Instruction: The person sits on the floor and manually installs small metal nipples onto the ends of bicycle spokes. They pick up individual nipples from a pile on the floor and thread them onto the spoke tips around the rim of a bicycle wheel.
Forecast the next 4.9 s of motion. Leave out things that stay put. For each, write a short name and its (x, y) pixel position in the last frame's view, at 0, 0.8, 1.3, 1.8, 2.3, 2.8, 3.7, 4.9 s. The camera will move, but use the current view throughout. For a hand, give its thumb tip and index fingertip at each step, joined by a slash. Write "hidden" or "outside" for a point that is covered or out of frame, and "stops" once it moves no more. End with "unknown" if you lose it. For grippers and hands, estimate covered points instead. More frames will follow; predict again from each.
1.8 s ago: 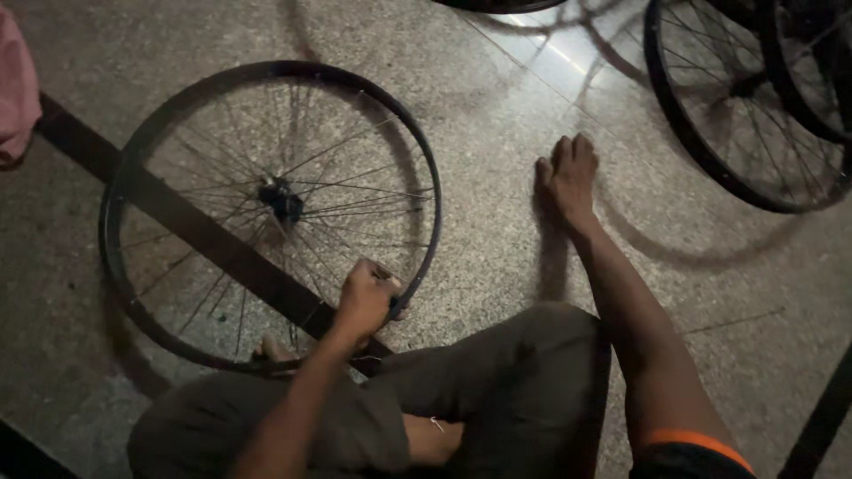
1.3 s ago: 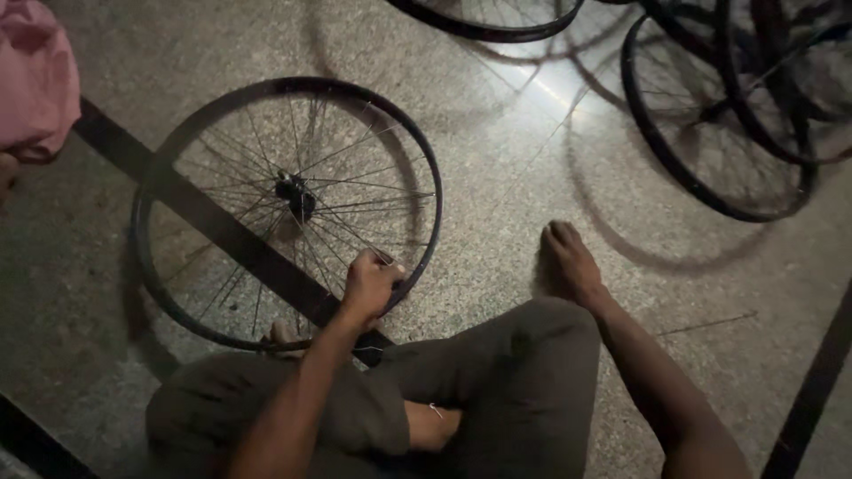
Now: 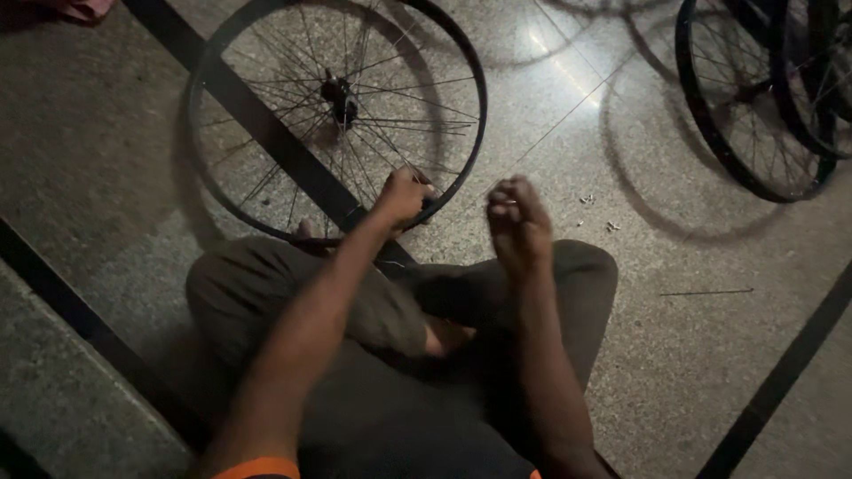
black spoked bicycle wheel: (337, 106) (341, 108) (346, 111) (345, 109) (350, 111) (351, 109) (359, 106) (354, 112)
small metal spoke nipple: (511, 204) (450, 215) (445, 212) (447, 213) hidden hidden hidden hidden
left hand: (434, 191)/(430, 190) (438, 190)/(429, 188) (441, 189)/(432, 188) (439, 192)/(423, 187) (445, 196)/(440, 197) (452, 190)/(442, 196) (450, 195)/(443, 201) (445, 204)/(434, 211)
right hand: (526, 189)/(521, 184) (459, 214)/(455, 210) (448, 212)/(454, 206) (445, 211)/(454, 207) (446, 213)/(448, 209) (450, 210)/(452, 205) (451, 211)/(456, 207) (501, 205)/(498, 195)

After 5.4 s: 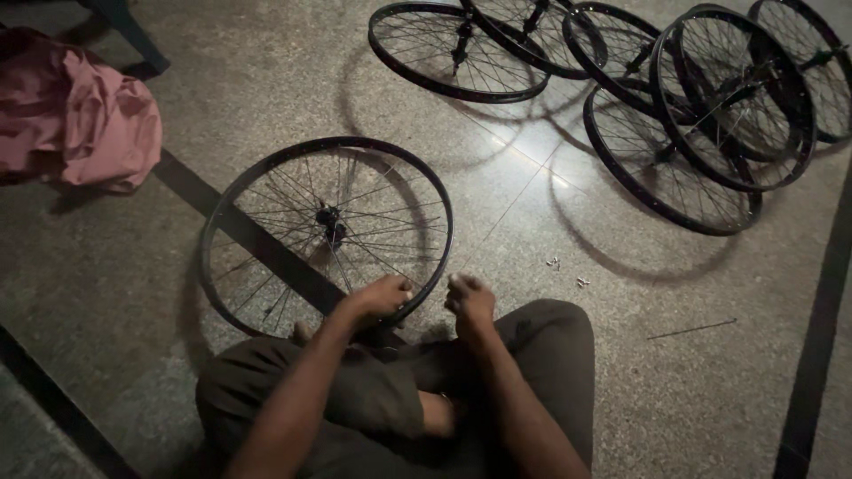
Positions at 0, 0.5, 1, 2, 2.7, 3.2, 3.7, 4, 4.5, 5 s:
black spoked bicycle wheel: (329, 233) (323, 232) (323, 229) (320, 215) stops
left hand: (410, 296)/(408, 301) (406, 294)/(401, 294) (407, 293)/(399, 296) (404, 265)/(400, 266) (407, 274)/(394, 274) (410, 271)/(401, 276) (410, 273)/(397, 270) (409, 270)/(399, 272) (410, 273)/(395, 272) (412, 275)/(404, 283)
right hand: (451, 279)/(451, 279) (430, 285)/(431, 285) (427, 281)/(429, 278) (403, 305)/(402, 299) (420, 289)/(420, 284) stops

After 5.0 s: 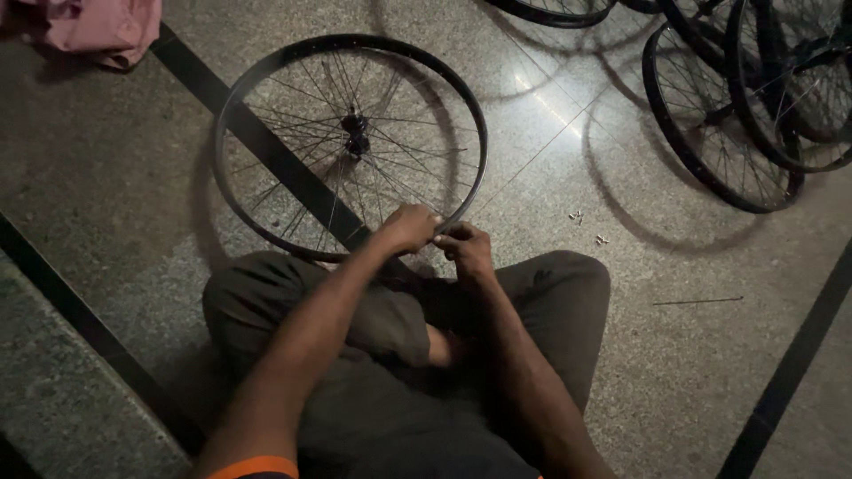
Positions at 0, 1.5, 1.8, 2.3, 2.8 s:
black spoked bicycle wheel: (353, 141) (359, 137) (361, 134) (365, 128) (360, 116)
left hand: (437, 223)/(426, 230) (440, 222)/(431, 226) (446, 213)/(435, 225) (442, 215)/(441, 212) (455, 210)/(446, 198)
right hand: (437, 237)/(440, 235) (444, 234)/(446, 231) (449, 232)/(449, 228) (453, 209)/(449, 208) (386, 159)/(390, 125)

